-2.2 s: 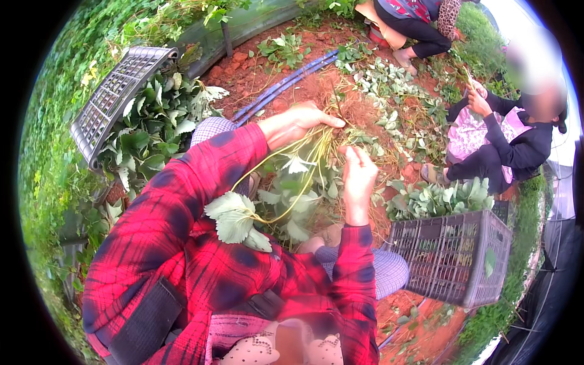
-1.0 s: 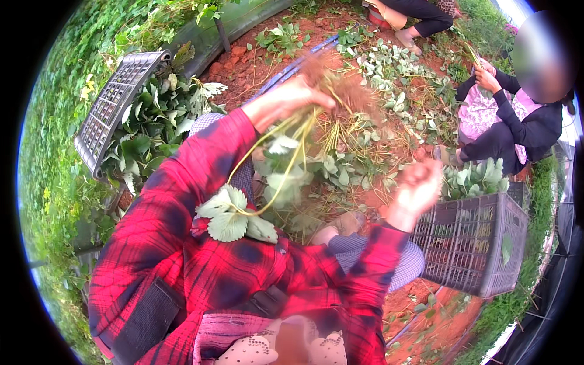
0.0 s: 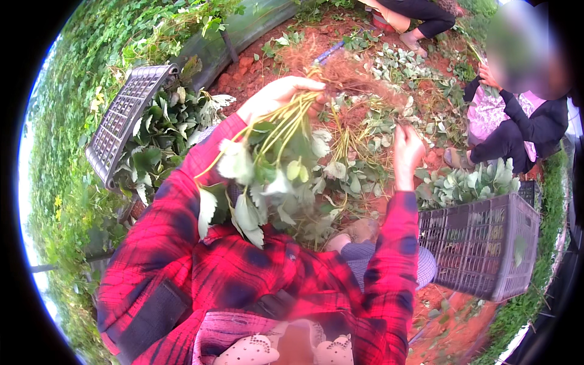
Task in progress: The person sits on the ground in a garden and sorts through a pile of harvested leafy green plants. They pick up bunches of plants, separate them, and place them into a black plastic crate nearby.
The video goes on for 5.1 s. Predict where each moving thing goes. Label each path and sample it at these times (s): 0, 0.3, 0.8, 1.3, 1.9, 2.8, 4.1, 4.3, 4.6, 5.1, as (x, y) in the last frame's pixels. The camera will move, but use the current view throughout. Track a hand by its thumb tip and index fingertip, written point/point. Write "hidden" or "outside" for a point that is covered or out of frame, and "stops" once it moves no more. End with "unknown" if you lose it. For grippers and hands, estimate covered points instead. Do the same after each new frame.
bunch of leafy strawberry plants with roots: (283, 130) (290, 131) (292, 135) (289, 137) (293, 146) (328, 139) (328, 146) (319, 143) (282, 113) (330, 146)
left hand: (325, 87)/(324, 93) (329, 88)/(329, 96) (333, 97)/(333, 101) (331, 100)/(330, 102) (336, 111)/(336, 109) (351, 97)/(353, 92) (361, 121)/(364, 113) (352, 118)/(356, 100) (320, 93)/(316, 74) (354, 108)/(355, 109)
right hand: (391, 128)/(392, 127) (366, 128)/(367, 125) (389, 115)/(404, 104) (409, 124)/(414, 117) (379, 127)/(381, 124) (350, 111)/(354, 105) (385, 113)/(381, 102) (383, 112)/(380, 103) (409, 121)/(407, 114) (348, 117)/(354, 112)

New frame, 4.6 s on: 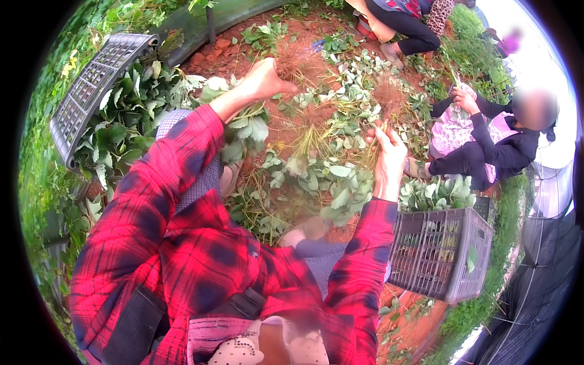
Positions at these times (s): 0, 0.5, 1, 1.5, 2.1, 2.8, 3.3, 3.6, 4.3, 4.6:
bunch of leafy strawberry plants with roots: (255, 105) (298, 145) (276, 101) (264, 98) (276, 98) (236, 79) (251, 84) (254, 79) (277, 110) (293, 125)
strawberry plant with long yellow stems: (308, 144) (308, 144) (308, 144) (308, 144) (308, 144) (308, 144) (308, 144) (305, 143) (324, 121) (320, 134)
left hand: (298, 91)/(297, 71) (329, 110)/(328, 112) (286, 42)/(289, 52) (277, 34)/(278, 40) (271, 39)/(273, 46) (244, 21)/(242, 25) (266, 45)/(264, 50) (270, 51)/(267, 57) (305, 83)/(303, 82) (324, 101)/(317, 101)
right hand: (379, 131)/(378, 123) (321, 119)/(328, 114) (359, 155)/(358, 150) (327, 150)/(329, 135) (301, 195)/(300, 192) (365, 195)/(366, 198) (325, 138)/(328, 139) (303, 144)/(307, 144) (328, 129)/(323, 125) (316, 133)/(311, 129)

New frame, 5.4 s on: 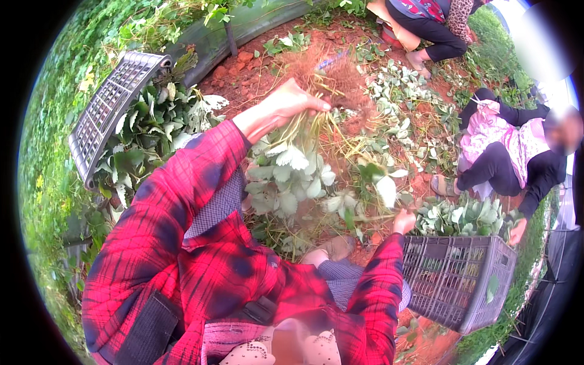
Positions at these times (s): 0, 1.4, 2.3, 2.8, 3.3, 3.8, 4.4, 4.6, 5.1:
bunch of leafy strawberry plants with roots: (301, 139) (304, 151) (302, 161) (301, 167) (298, 167) (291, 159) (293, 163) (298, 168) (298, 144)
left hand: (328, 107)/(327, 100) (332, 111)/(330, 106) (327, 108)/(331, 109) (329, 113)/(332, 118) (326, 110)/(329, 115) (318, 98)/(325, 113) (323, 102)/(330, 112) (326, 111)/(329, 111) (334, 110)/(330, 109)
right hand: (403, 206)/(406, 208) (381, 173)/(387, 173) (403, 168)/(411, 160) (372, 125)/(369, 126) (364, 122)/(364, 117) (336, 121)/(337, 108) (351, 109)/(349, 102) (372, 117)/(368, 116) (344, 141)/(345, 132)

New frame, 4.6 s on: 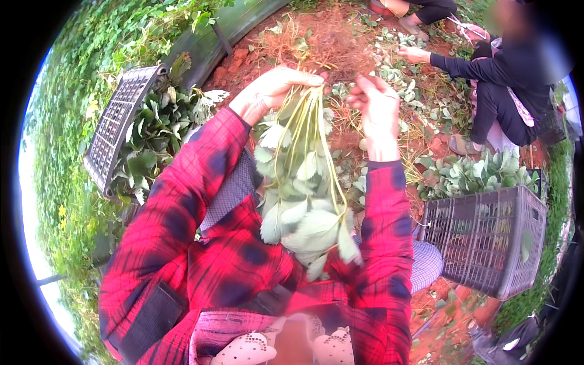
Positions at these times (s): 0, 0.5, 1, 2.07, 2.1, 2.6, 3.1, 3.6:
bunch of leafy strawberry plants with roots: (303, 139) (298, 116) (274, 86) (321, 125) (317, 123) (316, 131) (316, 134) (303, 109)
small leafy strawberry plant: hidden (341, 118) (381, 149) hidden hidden hidden hidden hidden
left hand: (317, 78)/(322, 78) (326, 77)/(323, 77) (307, 58)/(302, 44) (344, 86)/(344, 85) (341, 84)/(343, 85) (340, 90)/(344, 93) (349, 96)/(348, 94) (323, 57)/(324, 60)
right hand: (366, 77)/(363, 77) (345, 106)/(345, 98) (412, 124)/(401, 116) (376, 114)/(378, 101) (386, 112)/(389, 97) (356, 106)/(357, 103) (357, 107)/(351, 112) (344, 98)/(347, 85)

